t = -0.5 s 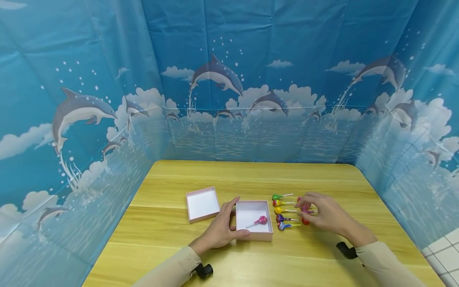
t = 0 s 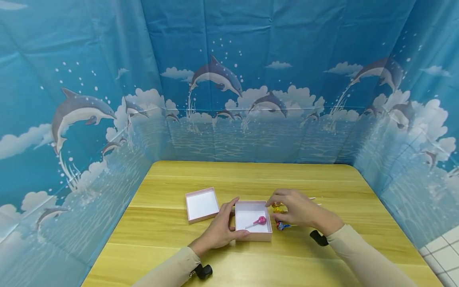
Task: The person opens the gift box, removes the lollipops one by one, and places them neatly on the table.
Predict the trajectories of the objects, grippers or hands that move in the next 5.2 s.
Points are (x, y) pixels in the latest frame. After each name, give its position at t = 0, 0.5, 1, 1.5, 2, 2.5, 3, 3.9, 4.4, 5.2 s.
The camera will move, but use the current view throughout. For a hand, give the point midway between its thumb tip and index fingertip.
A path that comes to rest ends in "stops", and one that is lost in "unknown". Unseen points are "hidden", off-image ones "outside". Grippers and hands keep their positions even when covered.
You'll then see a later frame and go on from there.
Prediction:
pink lollipop: (261, 221) (261, 221) (258, 224) (257, 224) (254, 215) (253, 214) (255, 214) (254, 212) (256, 212) (263, 209)
right hand: (276, 212) (261, 218) (263, 225) (263, 225) (258, 218) (258, 217) (259, 215) (259, 214) (261, 214) (266, 212)

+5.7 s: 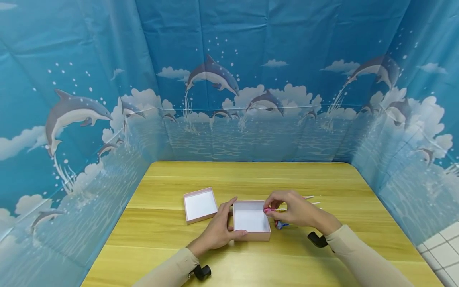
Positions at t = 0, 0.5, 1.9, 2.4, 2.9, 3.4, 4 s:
pink lollipop: (268, 210) (279, 213) (306, 220) (308, 222) (307, 226) stops
right hand: (272, 212) (283, 214) (310, 221) (313, 223) (313, 227) stops

